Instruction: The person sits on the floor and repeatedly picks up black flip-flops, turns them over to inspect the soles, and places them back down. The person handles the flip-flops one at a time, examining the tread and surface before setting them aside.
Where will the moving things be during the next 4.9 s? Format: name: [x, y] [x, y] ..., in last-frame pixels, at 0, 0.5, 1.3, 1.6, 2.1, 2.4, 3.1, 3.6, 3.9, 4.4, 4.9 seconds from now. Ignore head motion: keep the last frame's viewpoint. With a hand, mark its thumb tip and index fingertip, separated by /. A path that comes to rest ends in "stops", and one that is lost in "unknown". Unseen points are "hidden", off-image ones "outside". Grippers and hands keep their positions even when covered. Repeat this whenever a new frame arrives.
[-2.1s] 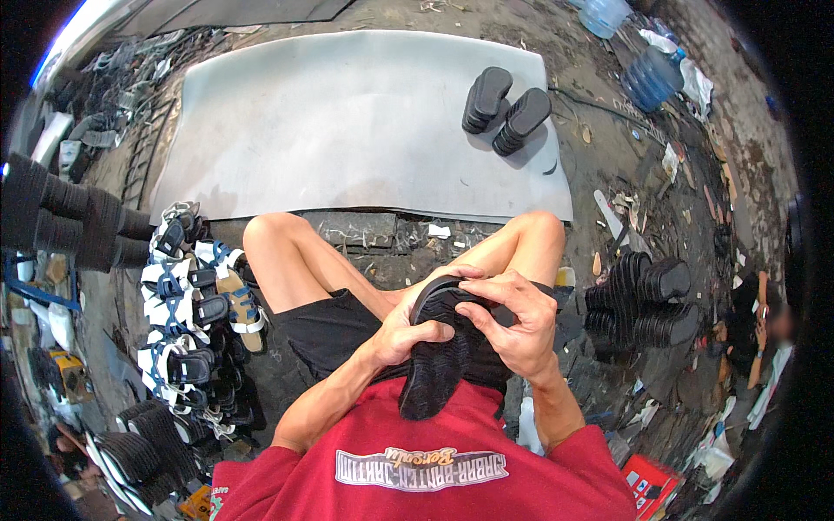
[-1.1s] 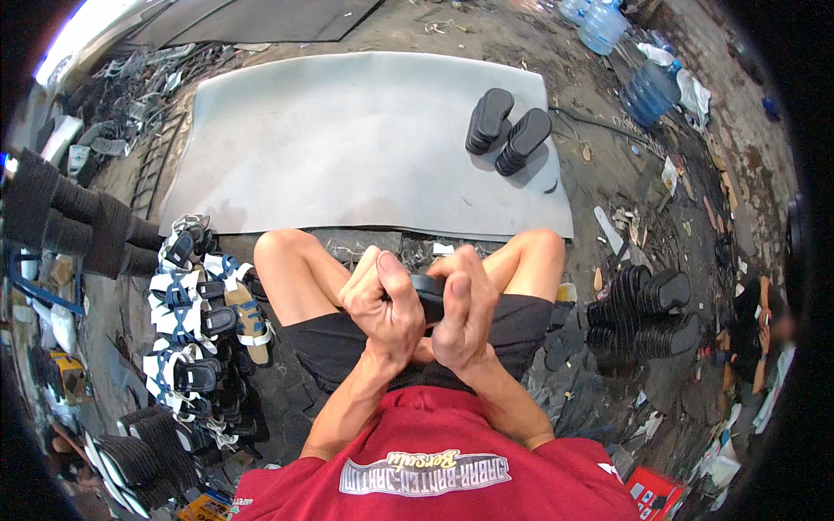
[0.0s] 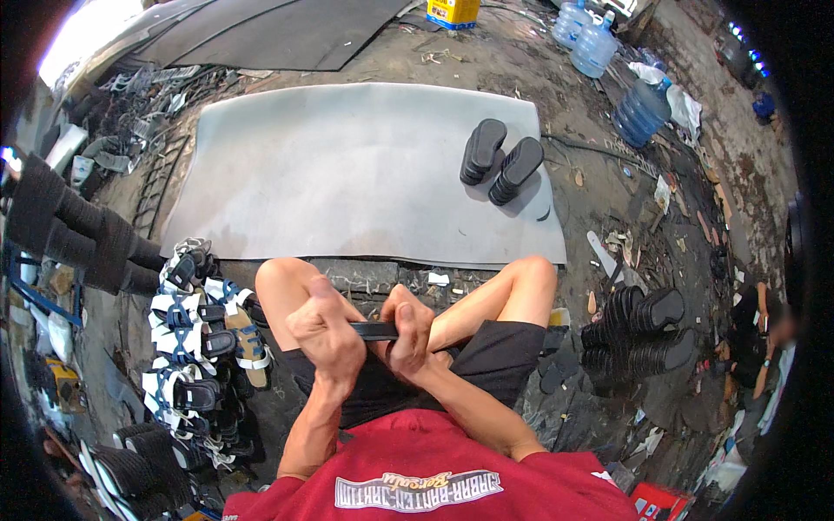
black flip-flop sole: [373, 331] [372, 322] [393, 275] [425, 246] [439, 249] [436, 246] [467, 243] [379, 268] [378, 283] [385, 309] [379, 312]
left hand: [309, 288]/[344, 327] [287, 288]/[325, 292] [362, 296]/[378, 318] [402, 293]/[410, 301] [463, 333]/[433, 301] [461, 321]/[433, 267] [465, 315]/[449, 269] [361, 287]/[374, 272] [361, 285]/[395, 302] [345, 269]/[381, 272] [326, 272]/[348, 272]
right hand: [400, 298]/[391, 315] [425, 292]/[413, 301] [442, 303]/[428, 299] [463, 280]/[435, 284] [455, 278]/[437, 303] [455, 306]/[442, 278] [458, 311]/[465, 276] [441, 309]/[441, 328] [386, 331]/[413, 291] [392, 356]/[402, 297] [403, 348]/[405, 310]

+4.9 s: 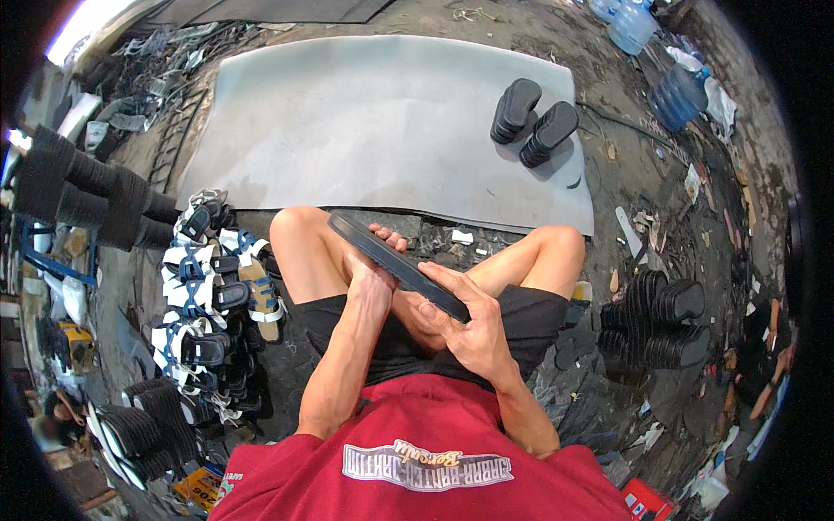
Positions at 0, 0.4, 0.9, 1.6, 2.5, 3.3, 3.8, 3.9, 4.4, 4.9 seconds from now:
black flip-flop sole: [399, 267] [420, 243] [456, 258] [686, 302] stops
stack of black soles: [549, 134] [549, 134] [549, 134] [549, 134] [555, 140] [558, 135] [556, 176] [559, 176] [512, 148] [505, 174]
left hand: [345, 222]/[368, 223] [408, 243]/[441, 231] [454, 284]/[456, 267] [418, 257]/[431, 258] [426, 260]/[436, 266] [429, 258]/[441, 264] [440, 265]/[445, 270] [440, 261]/[445, 264] [527, 197]/[492, 134] [514, 215]/[492, 164]
right hand: [422, 307]/[427, 265] [439, 292]/[448, 252] [472, 314]/[474, 261] [676, 293]/[688, 302] [546, 133]/[545, 152] [549, 145]/[582, 144] [540, 192]/[574, 164] [542, 187]/[578, 161] [512, 213]/[565, 136] [509, 171]/[516, 139]

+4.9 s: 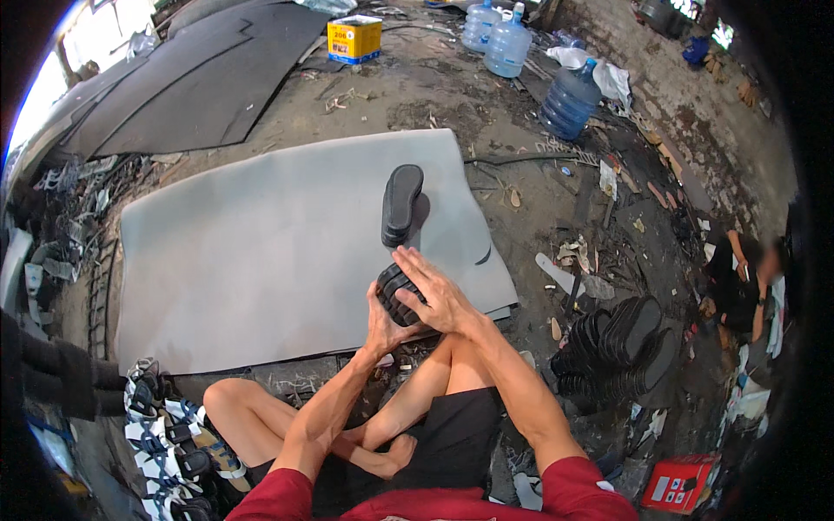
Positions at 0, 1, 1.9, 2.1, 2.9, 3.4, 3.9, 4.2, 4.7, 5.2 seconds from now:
stack of black soles: [403, 294] [646, 316] [679, 331] [667, 340] stops
stack of black soles: [401, 203] [401, 203] [401, 203] [401, 203] [391, 199] [405, 274] [397, 266] [396, 282] [401, 284] [394, 293]
left hand: [427, 323]/[391, 281] [586, 398]/[577, 364] [314, 345]/[321, 344] [312, 331]/[324, 348] [349, 328]/[353, 332] [345, 327]/[347, 331] [411, 320]/[382, 246] [422, 329]/[387, 268] [417, 316]/[390, 262] [415, 318]/[392, 271]
right hand: [402, 297]/[403, 256] [681, 374]/[662, 349] [702, 338]/[716, 336] [529, 258]/[536, 248] [384, 198]/[429, 203] [399, 295]/[431, 250] [412, 320]/[423, 247] [403, 313]/[418, 234] [472, 244]/[477, 223] [417, 282]/[427, 255]

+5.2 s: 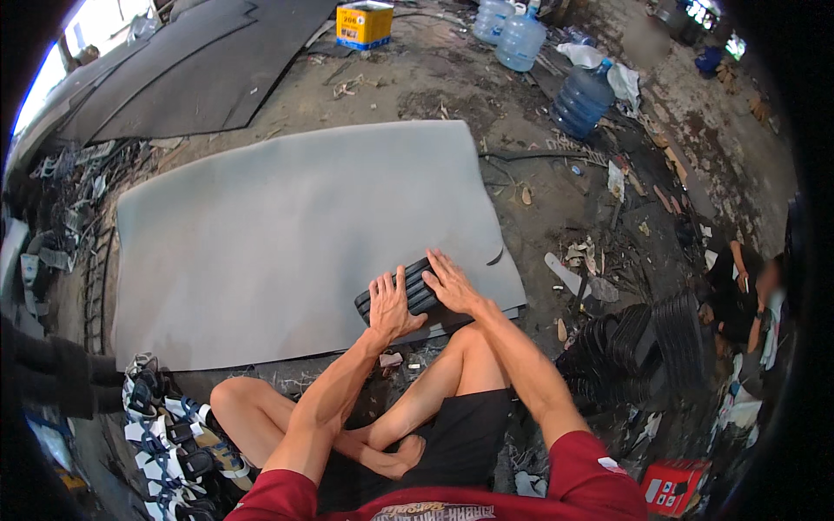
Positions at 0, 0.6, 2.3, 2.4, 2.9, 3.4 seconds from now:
stack of black soles: [404, 290] [564, 388] [693, 377] [693, 377] [693, 377] hidden
left hand: [423, 315]/[400, 266] [530, 374]/[525, 355] [306, 451]/[321, 465] [265, 465]/[271, 471] [274, 459]/[285, 448] [269, 483]/[286, 457]
right hand: [426, 278]/[436, 249] [574, 411]/[564, 374] [489, 418]/[516, 385] [501, 419]/[522, 387] [508, 389]/[492, 388] [543, 398]/[530, 398]

